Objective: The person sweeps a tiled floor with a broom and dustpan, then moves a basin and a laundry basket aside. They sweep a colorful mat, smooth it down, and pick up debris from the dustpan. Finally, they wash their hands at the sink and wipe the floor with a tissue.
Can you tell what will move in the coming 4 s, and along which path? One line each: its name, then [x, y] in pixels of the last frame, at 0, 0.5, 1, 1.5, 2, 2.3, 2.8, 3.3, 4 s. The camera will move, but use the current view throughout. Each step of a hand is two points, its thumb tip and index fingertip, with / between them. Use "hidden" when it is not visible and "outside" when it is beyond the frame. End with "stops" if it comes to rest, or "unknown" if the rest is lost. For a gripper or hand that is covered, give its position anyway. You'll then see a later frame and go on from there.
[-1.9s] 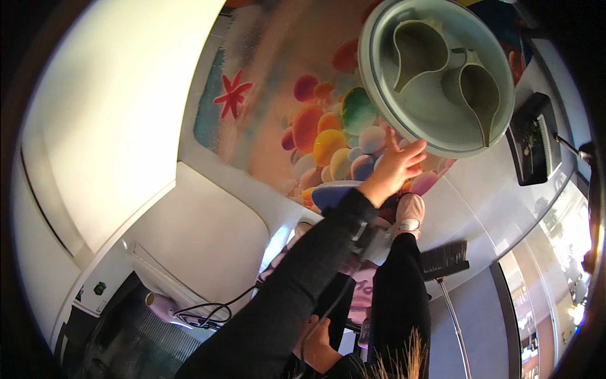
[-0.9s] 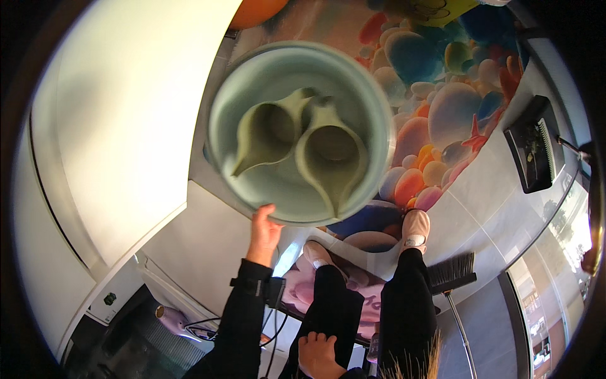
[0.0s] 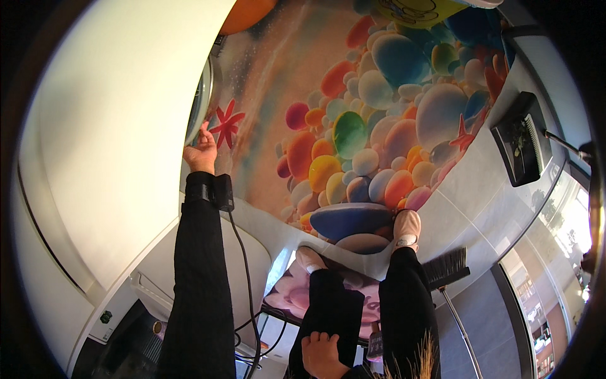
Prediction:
left hand: [176, 137]/[197, 125] [182, 139]/[195, 133] [405, 68]/[408, 62] [415, 129]/[418, 129] [474, 11]/outside outside outside outside [416, 23]/[413, 32]
right hand: [396, 218]/[398, 216] [398, 215]/[397, 219] [405, 204]/[402, 208] [298, 346]/[301, 339] [397, 215]/[394, 219] [355, 268]/[355, 270] [299, 328]/[303, 325] [297, 336]/[301, 328] [298, 350]/[311, 334]

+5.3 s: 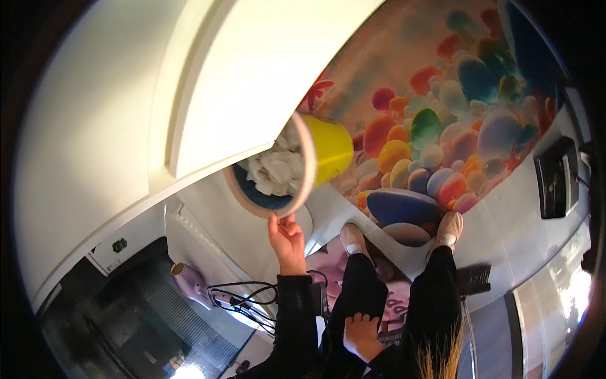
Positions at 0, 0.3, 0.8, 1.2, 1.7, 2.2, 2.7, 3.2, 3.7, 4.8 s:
yellow waste bin with pink rim: [289, 163] [267, 152] [261, 142] stops
left hand: [268, 213]/[276, 207] [236, 185]/[249, 176] [225, 171]/[242, 162] [225, 175]/[246, 160] [380, 215]/[386, 211] [402, 303]/[412, 288] [371, 345]/[379, 330] [347, 338]/[348, 309] outside/[306, 355] unknown
right hand: [347, 333]/[353, 323] [345, 329]/[349, 321] [445, 212]/[444, 216] [443, 215]/[443, 219] [444, 216]/[442, 219] [378, 286]/[378, 275] [401, 276]/[406, 269] [413, 343]/[419, 328] outside outside

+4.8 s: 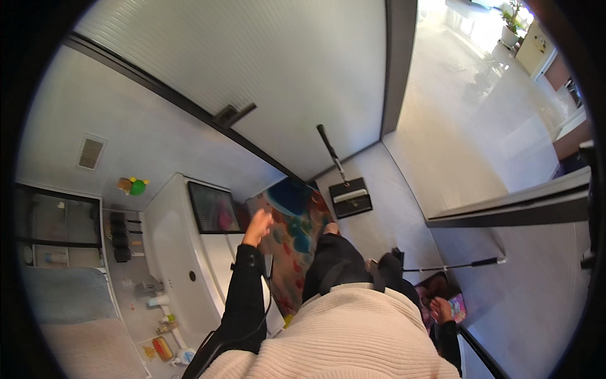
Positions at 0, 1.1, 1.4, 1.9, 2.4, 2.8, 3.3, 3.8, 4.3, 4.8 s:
black broom with metal handle: [443, 268] [443, 268] [443, 268] [443, 268] [419, 267] [367, 269] [298, 277] [276, 241] [301, 221] [278, 219]
left hand: [270, 215]/[267, 210] [217, 121]/[205, 121] [215, 116]/[200, 117] [231, 147]/[219, 142] [385, 248]/[386, 259] [351, 275]/[350, 282] [276, 285]/[275, 288] [263, 239]/[263, 242] [293, 227]/[292, 228] [282, 217]/[284, 218]
right hand: [438, 297]/[435, 298] [379, 294]/[375, 293] [383, 292]/[381, 291] [480, 273]/[485, 278] [435, 256]/[437, 254] [336, 294]/[329, 283] [336, 257]/[331, 249] [357, 147]/[332, 136] [348, 144]/[344, 147] [378, 156]/[378, 151]

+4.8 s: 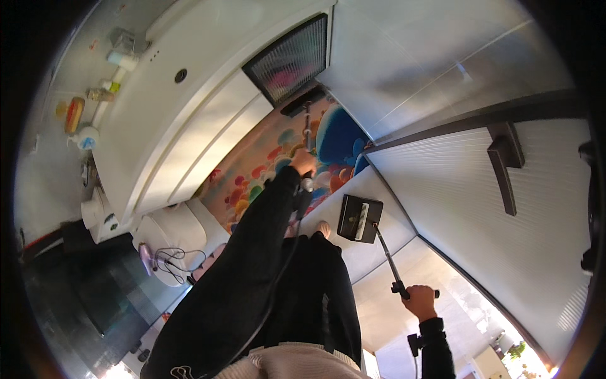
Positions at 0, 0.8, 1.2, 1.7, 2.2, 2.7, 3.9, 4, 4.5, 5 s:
black broom with metal handle: [308, 135] [252, 218] [231, 244] [225, 260] [224, 233] [222, 252] [249, 205] [249, 221] [253, 223] [242, 223]
black long-handled dustpan: [360, 219] [359, 229] [366, 231] [364, 234] [363, 238] [362, 238] [355, 229] stops
left hand: [313, 171]/[312, 172] [234, 268]/[236, 258] [219, 280]/[218, 280] [205, 292]/[203, 298] [205, 277]/[208, 268] [199, 299]/[203, 292] [233, 290]/[231, 276] [235, 299]/[235, 291] [242, 292]/[241, 286] [242, 292]/[241, 286]
right hand: [404, 297]/[409, 296] [390, 308]/[399, 308] [392, 300]/[400, 299] [395, 297]/[403, 295] [397, 295]/[406, 293] [394, 292]/[404, 289] [348, 211]/[359, 208] [347, 198]/[359, 198] [350, 183]/[350, 187] [349, 185]/[353, 189]

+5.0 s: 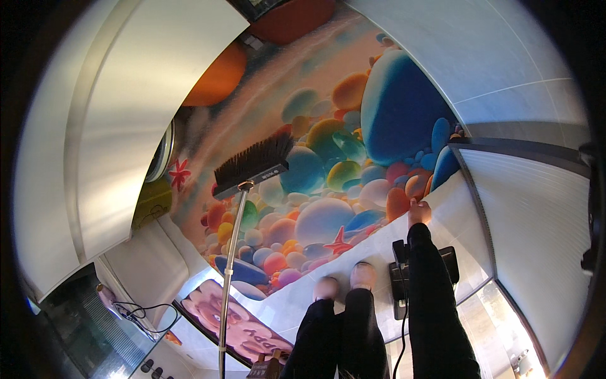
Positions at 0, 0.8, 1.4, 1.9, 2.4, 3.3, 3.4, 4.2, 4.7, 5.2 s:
black broom with metal handle: [231, 258] [252, 198] [267, 193] [323, 199] [298, 271] [275, 313] [238, 294] [206, 325] outside [153, 360]
left hand: [232, 376]/[230, 364] [240, 356]/[238, 343] [248, 335]/[235, 310] [302, 311]/[292, 282] outside/[217, 373] outside outside outside outside outside
right hand: [412, 198]/[416, 204] [381, 207]/[386, 183] [400, 245]/[410, 217] [351, 275]/[357, 272] [376, 291]/[376, 291] [370, 298]/[370, 297] [370, 300]/[371, 299] [372, 321]/[373, 319] [395, 369]/[395, 364] outside

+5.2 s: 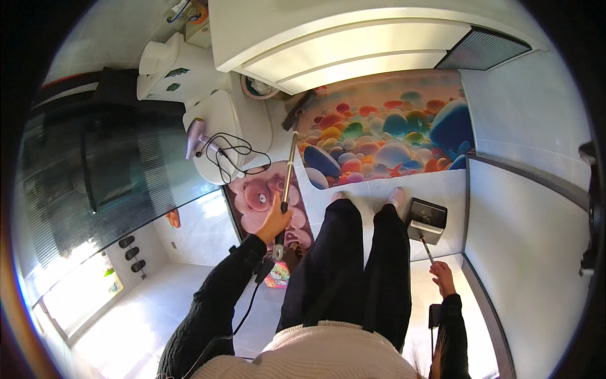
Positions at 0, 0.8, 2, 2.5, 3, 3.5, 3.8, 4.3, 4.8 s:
black broom with metal handle: [290, 169] [282, 224] [334, 177] [358, 190] [396, 220] [429, 155] [426, 192] [447, 187] [481, 111]
black long-handled dustpan: [426, 221] [426, 221] [424, 222] [410, 227] stops
left hand: [292, 214]/[284, 195] [252, 265]/[261, 253] [317, 215]/[316, 213] [325, 228]/[328, 222] [368, 248]/[373, 234] [401, 180]/[402, 173] [402, 215]/[409, 200] [407, 210]/[409, 195] [468, 127]/[465, 126]
right hand: [435, 265]/[433, 263] [397, 306]/[395, 302] [434, 309]/[443, 303] [425, 309]/[432, 303] [426, 309]/[432, 303] [426, 309]/[431, 304] [425, 310]/[430, 305] [424, 310]/[429, 304] [420, 315]/[425, 309]

